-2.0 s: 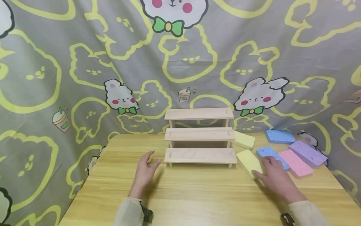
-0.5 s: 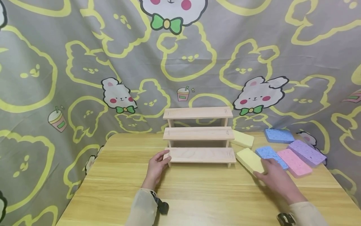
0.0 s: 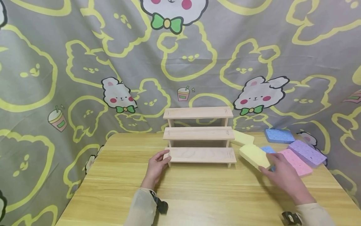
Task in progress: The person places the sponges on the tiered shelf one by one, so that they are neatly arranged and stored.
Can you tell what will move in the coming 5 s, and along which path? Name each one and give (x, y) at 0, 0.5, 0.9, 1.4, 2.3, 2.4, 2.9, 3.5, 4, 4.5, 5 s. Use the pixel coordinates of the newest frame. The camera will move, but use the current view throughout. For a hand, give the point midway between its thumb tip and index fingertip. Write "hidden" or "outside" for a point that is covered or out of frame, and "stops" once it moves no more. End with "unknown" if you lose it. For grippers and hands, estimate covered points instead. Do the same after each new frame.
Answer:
yellow sponge: (255, 157) (255, 150) (251, 142) (233, 133) (218, 126) (217, 127) (211, 122) (204, 116) (193, 114) (188, 110) (185, 110)
right hand: (265, 162) (267, 154) (262, 147) (244, 134) (231, 128) (230, 127) (222, 124) (215, 117) (203, 113) (197, 109) (195, 107)

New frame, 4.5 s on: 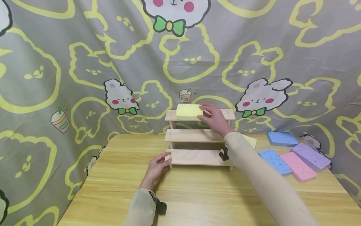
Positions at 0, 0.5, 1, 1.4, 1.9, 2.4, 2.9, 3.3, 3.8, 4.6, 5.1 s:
right hand: (199, 111) (197, 109) (200, 113) (210, 118) (228, 123) (245, 129) (251, 137) (253, 138) (252, 139) stops

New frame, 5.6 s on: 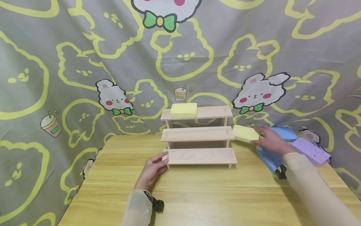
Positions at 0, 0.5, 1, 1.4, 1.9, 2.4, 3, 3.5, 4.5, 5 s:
yellow sponge: (245, 134) (249, 135) (253, 133) (255, 129) (259, 121) (254, 115) (242, 113) (232, 110) (216, 109) (214, 109)
right hand: (254, 135) (258, 137) (263, 134) (267, 132) (271, 123) (266, 117) (252, 114) (243, 110) (226, 108) (224, 107)

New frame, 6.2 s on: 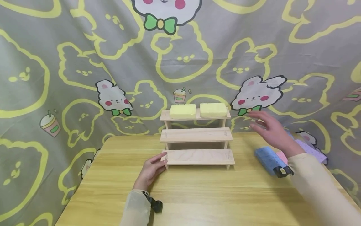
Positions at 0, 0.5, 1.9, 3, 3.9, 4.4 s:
blue sponge: (271, 161) (271, 161) (269, 160) (265, 160) (264, 159) (261, 154)
right hand: (250, 120) (268, 132) (273, 166) (274, 167) (276, 162) (274, 157)

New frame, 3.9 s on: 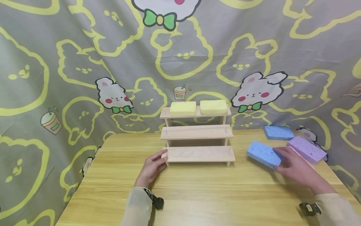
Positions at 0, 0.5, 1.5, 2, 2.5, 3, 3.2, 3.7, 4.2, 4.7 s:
blue sponge: (264, 155) (262, 150) (235, 133) (221, 131) (211, 130) (201, 130) (198, 130) (186, 129) (182, 129) (183, 131)
right hand: (276, 159) (275, 154) (246, 136) (232, 133) (221, 131) (211, 131) (207, 132) (196, 130) (191, 129) (194, 129)

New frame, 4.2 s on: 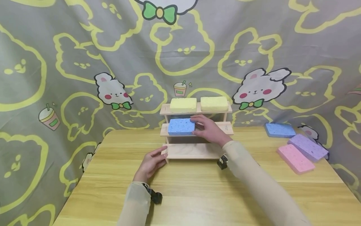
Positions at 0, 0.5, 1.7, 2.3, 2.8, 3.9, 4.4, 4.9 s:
pink sponge: (296, 158) (296, 158) (296, 158) (296, 158) (296, 158) (295, 159) (293, 159) (287, 157)
right hand: (191, 127) (194, 127) (230, 129) (259, 141) (284, 147) (305, 166) (306, 166) (298, 163)

